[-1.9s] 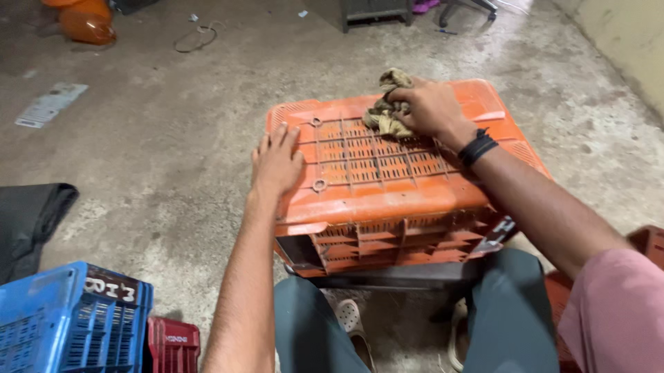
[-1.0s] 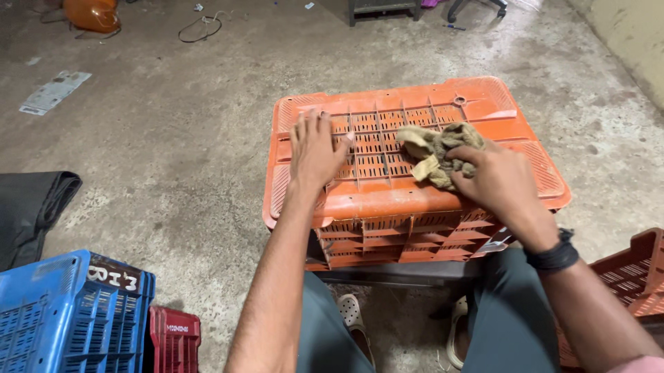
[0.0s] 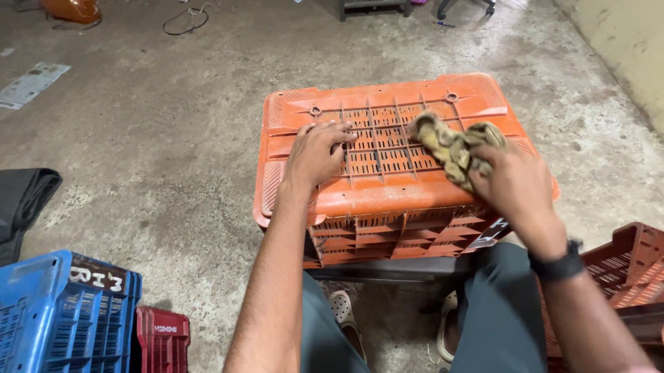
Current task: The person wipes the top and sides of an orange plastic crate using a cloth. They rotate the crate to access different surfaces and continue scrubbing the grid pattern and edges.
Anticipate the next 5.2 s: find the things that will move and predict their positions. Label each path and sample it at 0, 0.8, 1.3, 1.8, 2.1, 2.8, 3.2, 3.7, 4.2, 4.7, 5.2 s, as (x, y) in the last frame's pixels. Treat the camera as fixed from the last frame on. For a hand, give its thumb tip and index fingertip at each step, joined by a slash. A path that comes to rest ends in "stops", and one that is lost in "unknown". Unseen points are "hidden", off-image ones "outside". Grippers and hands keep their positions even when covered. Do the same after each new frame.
orange plastic crate: (397, 171) (393, 169) (397, 174) (391, 171) (403, 169) (403, 175) (409, 166) (411, 162) (411, 163) (403, 167) (390, 173)
dirty beige cloth: (459, 147) (498, 125) (428, 178) (523, 181) (366, 192) (386, 189) (298, 119) (312, 86) (292, 132) (479, 177) (595, 226)
left hand: (337, 149)/(351, 138) (339, 145)/(351, 137) (341, 149)/(354, 141) (339, 150)/(353, 141) (342, 150)/(355, 141) (255, 176)/(265, 181) (267, 172)/(263, 163) (266, 176)/(260, 158) (250, 173)/(261, 176) (253, 179)/(263, 182) (261, 239)/(270, 222)
right hand: (474, 167)/(477, 148) (510, 129)/(521, 114) (421, 201)/(419, 185) (527, 194)/(537, 178) (355, 227)/(351, 213) (387, 204)/(384, 184) (283, 113)/(271, 110) (319, 79)/(313, 68) (294, 170)/(288, 164) (482, 208)/(479, 192) (588, 219)/(599, 208)

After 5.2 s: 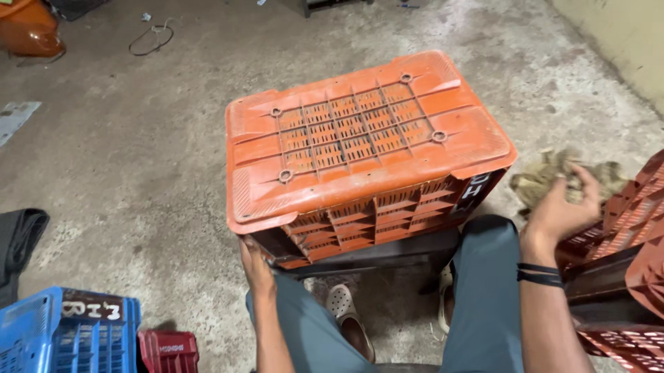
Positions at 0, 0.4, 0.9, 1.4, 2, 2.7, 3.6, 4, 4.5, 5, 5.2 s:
orange plastic crate: (363, 159) (368, 162) (350, 147) (364, 174) (349, 171) (344, 166) (344, 167) (347, 166) (350, 171) stops
dirty beige cloth: (560, 181) (517, 172) (524, 103) (534, 89) (466, 73) (478, 113) (456, 98) (455, 114) (418, 74) (421, 95) (420, 119)
left hand: (245, 240)/(255, 223) (252, 230)/(261, 225) (183, 135)/(206, 153) (230, 124)/(210, 129) (409, 116)/(393, 86) (397, 125)/(389, 92) (391, 129)/(389, 90) (394, 119)/(390, 93) (362, 95)/(365, 82) (360, 100)/(365, 77) (365, 98)/(367, 77)
right hand: (553, 175)/(561, 164) (530, 141)/(521, 144) (532, 68)/(524, 66) (554, 54)/(556, 44) (445, 99)/(438, 65) (479, 119)/(505, 107) (466, 116)/(452, 92) (469, 117)/(459, 96) (392, 87)/(394, 56) (418, 134)/(417, 111) (426, 157)/(423, 129)

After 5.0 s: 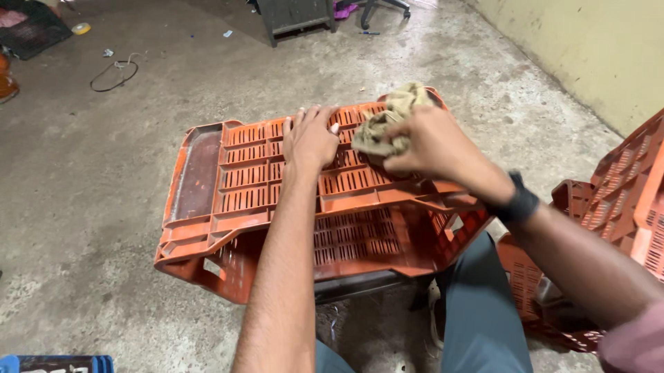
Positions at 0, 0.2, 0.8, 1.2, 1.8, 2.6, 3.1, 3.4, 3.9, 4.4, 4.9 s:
dirty beige cloth: (389, 124) (390, 148) (358, 108) (382, 135) (366, 102) (359, 148) (349, 108) (339, 116) (333, 159) (334, 100) (337, 164)
left hand: (331, 130)/(334, 108) (336, 129)/(337, 108) (332, 137)/(323, 106) (333, 134)/(321, 110) (338, 131)/(325, 114) (330, 130)/(329, 110) (322, 138)/(319, 119) (315, 135)/(308, 117) (310, 134)/(306, 118) (309, 140)/(304, 118) (316, 140)/(303, 116)
right hand: (390, 162)/(387, 139) (400, 184)/(394, 157) (349, 97)/(352, 78) (377, 165)/(382, 140) (367, 99)/(371, 77) (365, 171)/(363, 145) (340, 96)/(346, 82) (334, 112)/(347, 101) (329, 178)/(335, 161) (317, 90)/(329, 76) (339, 200)/(345, 167)

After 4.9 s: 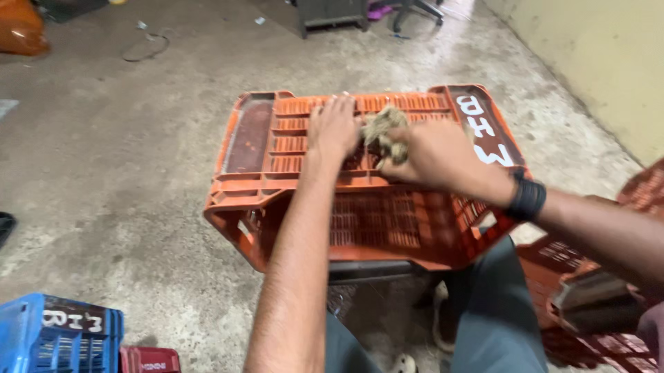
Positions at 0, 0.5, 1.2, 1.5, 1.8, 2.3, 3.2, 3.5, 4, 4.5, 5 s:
orange plastic crate: (368, 181) (360, 176) (370, 177) (382, 160) (386, 171) (388, 164) (389, 162) (388, 158) (380, 166) (386, 160) (392, 162)
dirty beige cloth: (387, 135) (385, 124) (383, 80) (366, 105) (383, 134) (343, 83) (360, 129) (330, 83) (349, 131) (329, 89) (361, 132)
left hand: (361, 115)/(350, 92) (353, 111)/(348, 97) (347, 123)/(329, 106) (332, 114)/(334, 101) (323, 121)/(329, 106) (327, 88)/(325, 97) (312, 81)/(311, 84) (321, 80)/(311, 76) (257, 69)/(272, 63) (272, 67)/(286, 64) (263, 75)/(276, 67)
right hand: (385, 169)/(393, 139) (376, 132)/(380, 118) (376, 75)/(387, 63) (351, 113)/(353, 93) (369, 168)/(365, 137) (332, 90)/(339, 75) (355, 158)/(350, 137) (324, 91)/(328, 78) (319, 157)/(326, 143) (293, 89)/(303, 82) (312, 155)/(322, 146)

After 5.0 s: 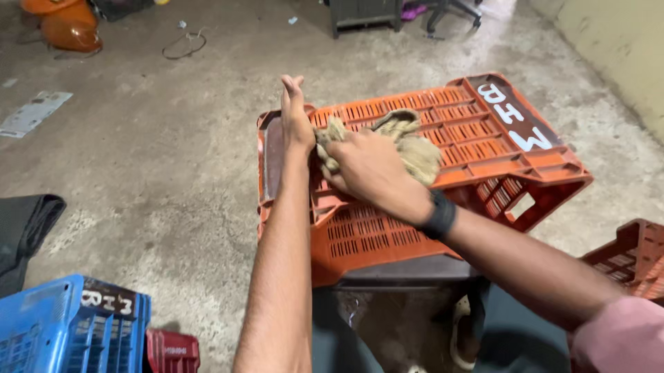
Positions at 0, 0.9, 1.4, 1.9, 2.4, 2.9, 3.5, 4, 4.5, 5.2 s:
orange plastic crate: (415, 176) (395, 179) (410, 182) (406, 186) (431, 174) (426, 171) (432, 181) (430, 173) (413, 175) (393, 179)
dirty beige cloth: (382, 147) (355, 123) (383, 127) (420, 150) (334, 152) (316, 102) (291, 116) (311, 146) (501, 127) (422, 140)
left hand: (284, 86)/(298, 76) (259, 89)/(277, 80) (301, 87)/(300, 76) (323, 86)/(310, 80) (268, 191)/(242, 173) (275, 170)/(249, 166) (262, 175)/(225, 170) (252, 186)/(237, 168) (263, 181)/(255, 173) (250, 191)/(249, 176)
right hand: (330, 170)/(341, 161) (302, 142)/(304, 124) (328, 140)/(328, 129) (430, 167)/(436, 142) (299, 192)/(282, 170) (268, 123)/(261, 102) (277, 146)/(266, 126) (294, 184)/(277, 154) (475, 150)/(493, 131) (446, 182)/(456, 147)

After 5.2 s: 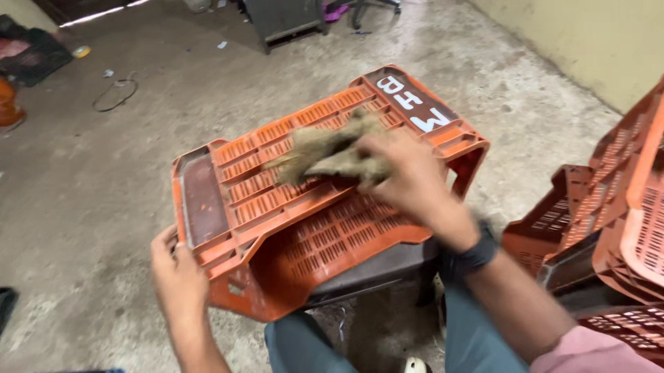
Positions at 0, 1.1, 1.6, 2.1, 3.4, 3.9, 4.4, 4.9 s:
orange plastic crate: (327, 192) (324, 186) (328, 191) (332, 190) (332, 186) (312, 196) (299, 168) (327, 200)
dirty beige cloth: (332, 153) (502, 122) (359, 157) (274, 199) (352, 208) (520, 262) (544, 272) (521, 274)
left hand: (179, 244)/(177, 228) (181, 222)/(178, 206) (189, 226)/(183, 210) (186, 225)/(182, 212) (175, 224)/(166, 209) (283, 190)/(294, 189) (304, 223)/(297, 205) (332, 276)/(334, 258)
right hand: (366, 187)/(363, 153) (486, 138)/(502, 128) (314, 208)/(312, 187) (294, 245)/(278, 224) (374, 260)/(372, 237) (512, 281)/(530, 263) (551, 284)/(572, 272) (528, 286)/(545, 269)

